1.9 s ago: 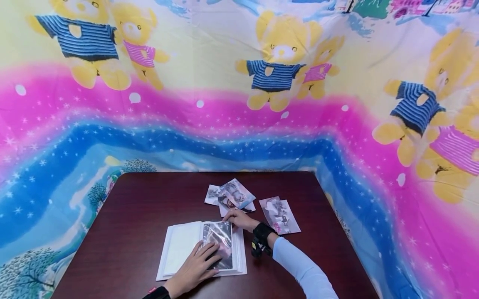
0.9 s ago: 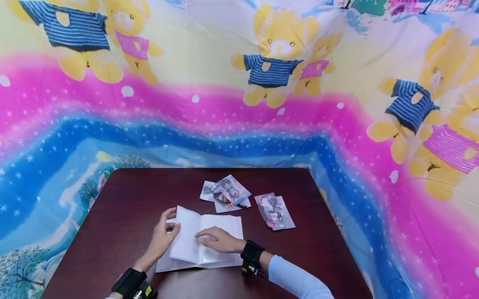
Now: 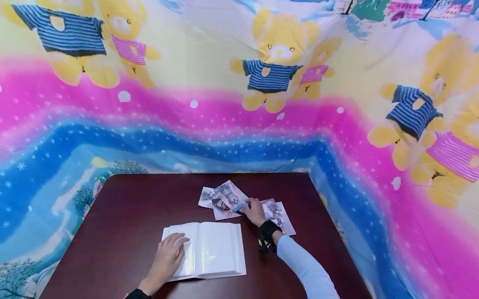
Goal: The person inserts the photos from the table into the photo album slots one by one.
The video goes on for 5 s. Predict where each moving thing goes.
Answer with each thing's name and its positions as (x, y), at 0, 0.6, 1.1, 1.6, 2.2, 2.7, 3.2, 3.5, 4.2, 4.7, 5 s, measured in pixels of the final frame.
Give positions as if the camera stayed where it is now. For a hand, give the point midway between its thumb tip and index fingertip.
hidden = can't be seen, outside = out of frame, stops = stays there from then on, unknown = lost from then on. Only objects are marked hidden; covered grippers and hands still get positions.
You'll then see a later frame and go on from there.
kitten photo with blue-pink background: (231, 196) (232, 196) (233, 193) (231, 219) (226, 257) (218, 225) (223, 206) (218, 202) (219, 200) (221, 204) (220, 206)
left hand: (185, 244) (199, 252) (201, 253) (201, 240) (217, 247) (206, 229) (210, 243) (217, 244) stops
right hand: (243, 206) (244, 200) (245, 195) (241, 203) (226, 229) (230, 220) (234, 204) (231, 202) (232, 204) stops

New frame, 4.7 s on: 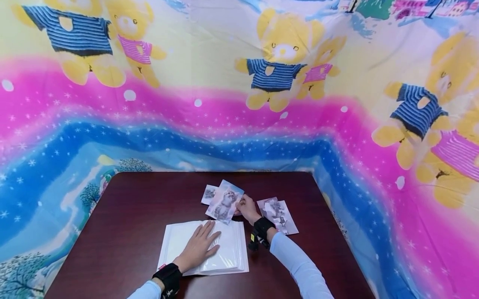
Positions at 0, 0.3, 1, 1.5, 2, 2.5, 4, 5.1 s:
kitten photo with blue-pink background: (225, 202) (223, 204) (224, 206) (222, 205) (222, 208) (222, 208) (218, 241) hidden
left hand: (219, 240) (219, 239) (219, 239) (219, 238) (219, 237) (219, 236) (218, 262) (183, 244)
right hand: (238, 205) (236, 205) (237, 210) (233, 207) (234, 208) (234, 206) (223, 217) (223, 230)

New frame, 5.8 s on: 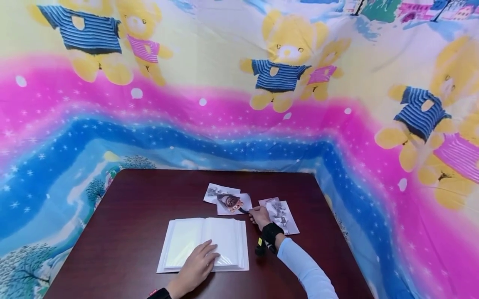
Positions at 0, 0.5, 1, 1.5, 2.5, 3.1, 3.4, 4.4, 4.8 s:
photo of cat in animal hat: (234, 203) (230, 203) (229, 205) (223, 239) (228, 196) (227, 196) (226, 201) (222, 209) (220, 216)
left hand: (216, 258) (216, 259) (207, 234) (211, 234) (221, 240) (222, 241) (222, 240) (222, 245) (220, 258)
right hand: (251, 211) (248, 209) (249, 201) (235, 215) (238, 204) (234, 204) (235, 208) (233, 196) (229, 197)

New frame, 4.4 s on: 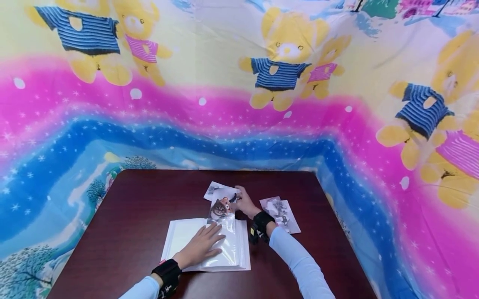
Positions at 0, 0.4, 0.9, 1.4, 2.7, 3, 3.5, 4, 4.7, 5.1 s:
photo of cat in animal hat: (223, 208) (220, 216) (221, 233) (221, 240) hidden hidden hidden hidden hidden hidden
gray-white cat photo with pink spot: (217, 190) (217, 190) (217, 190) (217, 190) (217, 190) (217, 190) (212, 190) (218, 188) (248, 224) (251, 226)
left hand: (223, 244) (221, 258) (221, 260) (221, 255) (184, 237) (187, 238) (202, 249) (206, 239) (213, 226) (212, 228)
right hand: (234, 196) (230, 197) (227, 212) (227, 214) (232, 227) (237, 208) (234, 206) (241, 198) (244, 208) (240, 216)

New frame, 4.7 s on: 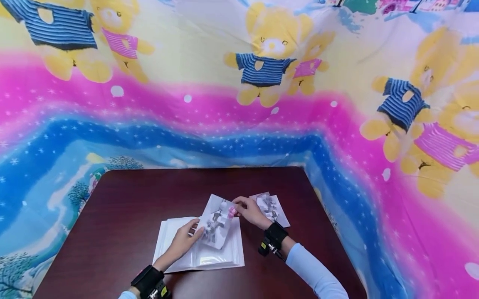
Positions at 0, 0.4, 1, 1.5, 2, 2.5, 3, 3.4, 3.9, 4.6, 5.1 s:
gray-white cat photo with pink spot: (216, 221) (214, 220) (222, 200) (218, 194) (217, 195) (216, 199) (218, 200) (217, 199) (217, 199) (218, 201) (216, 208)
left hand: (202, 225) (201, 226) (210, 235) (216, 238) (216, 239) (215, 238) (215, 237) (216, 237) (216, 237) (216, 236) (216, 247)
right hand: (233, 206) (229, 213) (232, 203) (228, 198) (226, 201) (228, 203) (229, 203) (228, 201) (227, 195) (226, 208) (222, 191)

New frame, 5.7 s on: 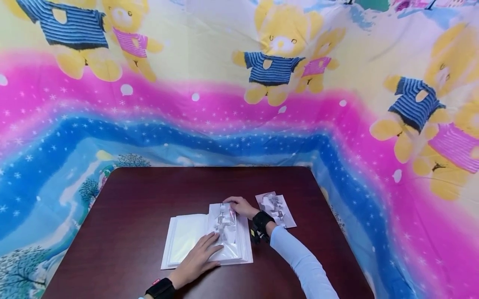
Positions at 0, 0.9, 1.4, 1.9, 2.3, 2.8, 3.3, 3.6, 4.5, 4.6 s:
gray-white cat photo with pink spot: (278, 211) (278, 211) (278, 211) (276, 211) (276, 211) (276, 207) (256, 210) (240, 215) (228, 198) (230, 191)
left hand: (221, 256) (191, 217) (186, 236) (222, 248) (226, 257) (227, 258) (226, 224) (230, 205) (212, 207) (213, 213)
right hand: (227, 204) (207, 216) (222, 220) (283, 212) (288, 219) (286, 213) (266, 207) (248, 209) (240, 200) (241, 195)

